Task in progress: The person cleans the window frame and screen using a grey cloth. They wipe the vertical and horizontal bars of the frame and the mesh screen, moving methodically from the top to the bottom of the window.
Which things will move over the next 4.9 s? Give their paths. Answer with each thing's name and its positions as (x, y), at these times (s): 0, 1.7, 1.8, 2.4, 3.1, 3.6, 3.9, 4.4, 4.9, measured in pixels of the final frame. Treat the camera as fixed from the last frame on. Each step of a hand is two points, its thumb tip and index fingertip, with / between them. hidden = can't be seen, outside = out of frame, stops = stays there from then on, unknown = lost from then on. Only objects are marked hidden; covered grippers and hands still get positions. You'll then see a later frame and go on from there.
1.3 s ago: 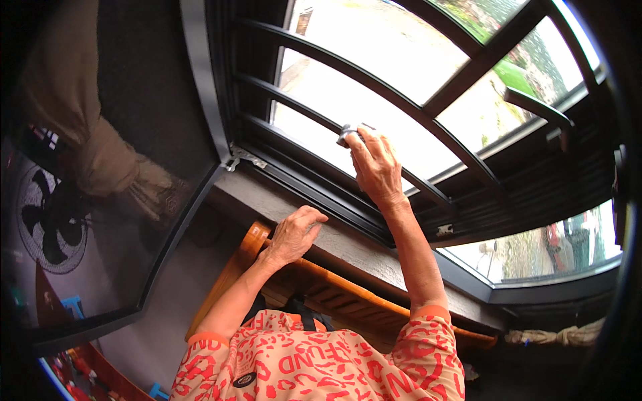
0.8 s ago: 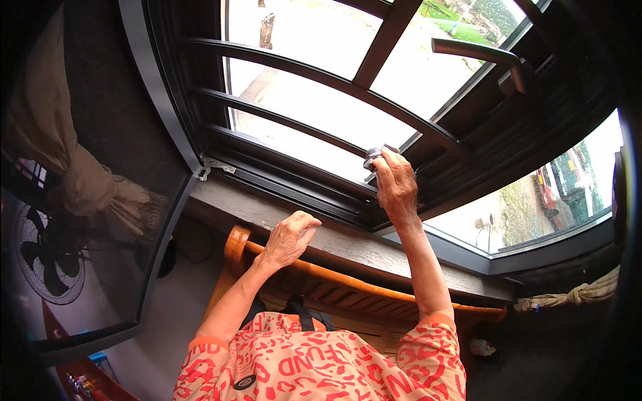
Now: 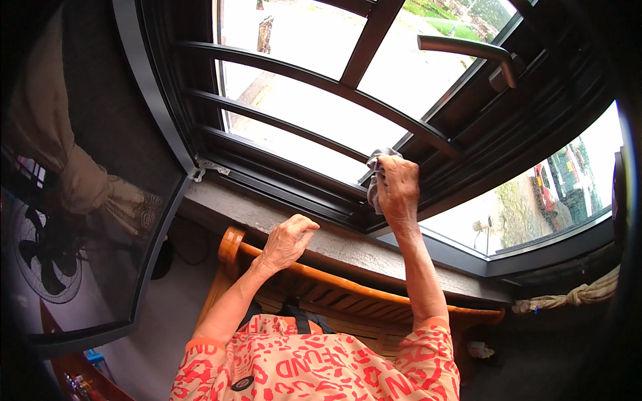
grey cloth: (380, 174) (288, 128) (279, 125) (284, 127) (230, 108) (208, 100) (219, 104) (213, 98) (225, 104)
left hand: (310, 232)/(315, 226) (262, 165)/(263, 150) (261, 158)/(263, 144) (277, 112)/(259, 124) (216, 95)/(207, 105) (197, 92)/(185, 95) (211, 93)/(200, 90) (189, 93)/(194, 104) (210, 95)/(198, 99)
right hand: (383, 175)/(381, 160) (291, 134)/(282, 125) (284, 135)/(277, 124) (311, 143)/(300, 114) (317, 151)/(310, 124) stops

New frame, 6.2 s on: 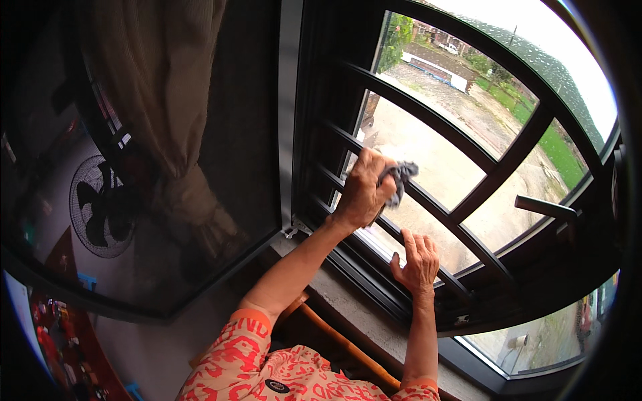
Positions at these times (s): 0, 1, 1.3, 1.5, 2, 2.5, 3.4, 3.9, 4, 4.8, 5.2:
grey cloth: (397, 180) (423, 208) (373, 168) (336, 134) (330, 100) (339, 112) (315, 90) (312, 105) (310, 112) (320, 175) (329, 121)
left hand: (386, 170)/(388, 157) (431, 217)/(438, 205) (377, 168)/(380, 157) (339, 140)/(340, 124) (342, 117)/(351, 98) (339, 127)/(354, 117) (325, 114)/(324, 84) (320, 129)/(325, 100) (319, 139)/(322, 110) (314, 173)/(310, 156) (338, 134)/(340, 117)
right hand: (399, 254)/(406, 230) (391, 258)/(402, 243) (401, 255)/(406, 230) stops

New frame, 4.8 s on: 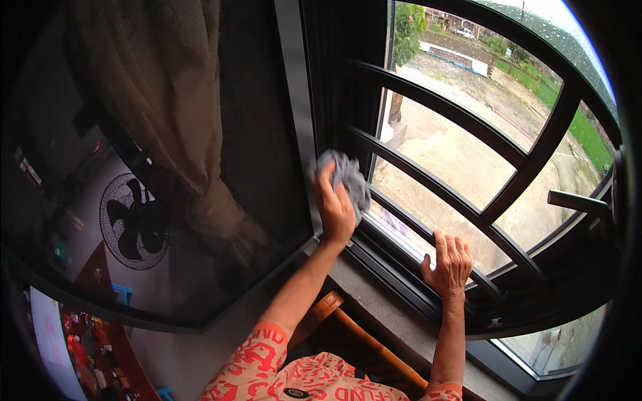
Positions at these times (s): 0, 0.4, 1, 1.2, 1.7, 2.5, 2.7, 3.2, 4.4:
grey cloth: (346, 180) (350, 124) (340, 60) (334, 57) (393, 73) (525, 124) (516, 133) (473, 200) (371, 138)
left hand: (340, 179)/(335, 163) (360, 137)/(361, 120) (348, 74)/(345, 55) (350, 64)/(345, 48) (400, 83)/(407, 75) (542, 157)/(563, 131) (529, 169)/(551, 146) (483, 227)/(499, 214) (377, 156)/(381, 144)

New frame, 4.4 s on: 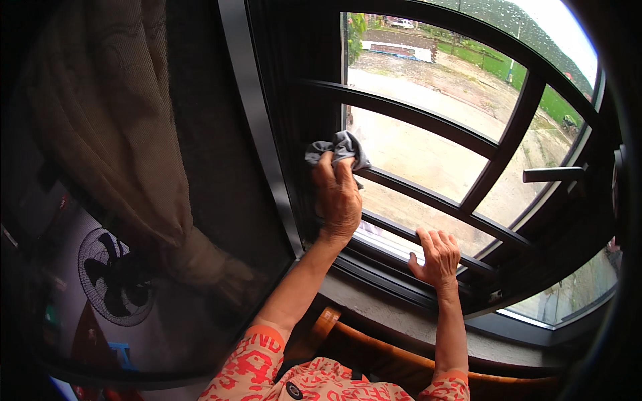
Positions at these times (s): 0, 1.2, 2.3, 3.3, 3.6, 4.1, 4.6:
grey cloth: (339, 153) (408, 181) (472, 212) (497, 225) (513, 242) (505, 233) (456, 220)
left hand: (347, 170)/(350, 157) (371, 226)/(368, 202) (418, 214)/(426, 185) (419, 222)/(436, 192) (419, 222)/(437, 191) (422, 225)/(437, 192) (424, 226)/(437, 191)
right hand: (416, 253)/(422, 232) (374, 197)/(363, 170) (440, 222)/(452, 201) (473, 231)/(489, 220) (503, 246)/(525, 230) (491, 245)/(513, 224) (453, 233)/(465, 209)

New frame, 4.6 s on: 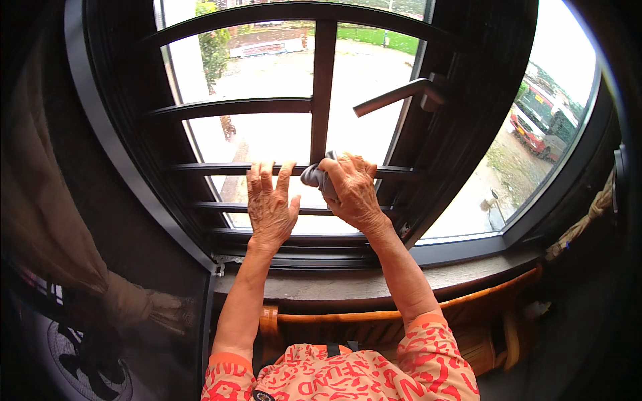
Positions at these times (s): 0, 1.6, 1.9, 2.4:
grey cloth: (321, 178) (416, 145) (409, 114) (416, 181)
right hand: (326, 191)/(322, 165) (412, 161)/(413, 138) (412, 135)/(410, 114) (424, 190)/(412, 171)

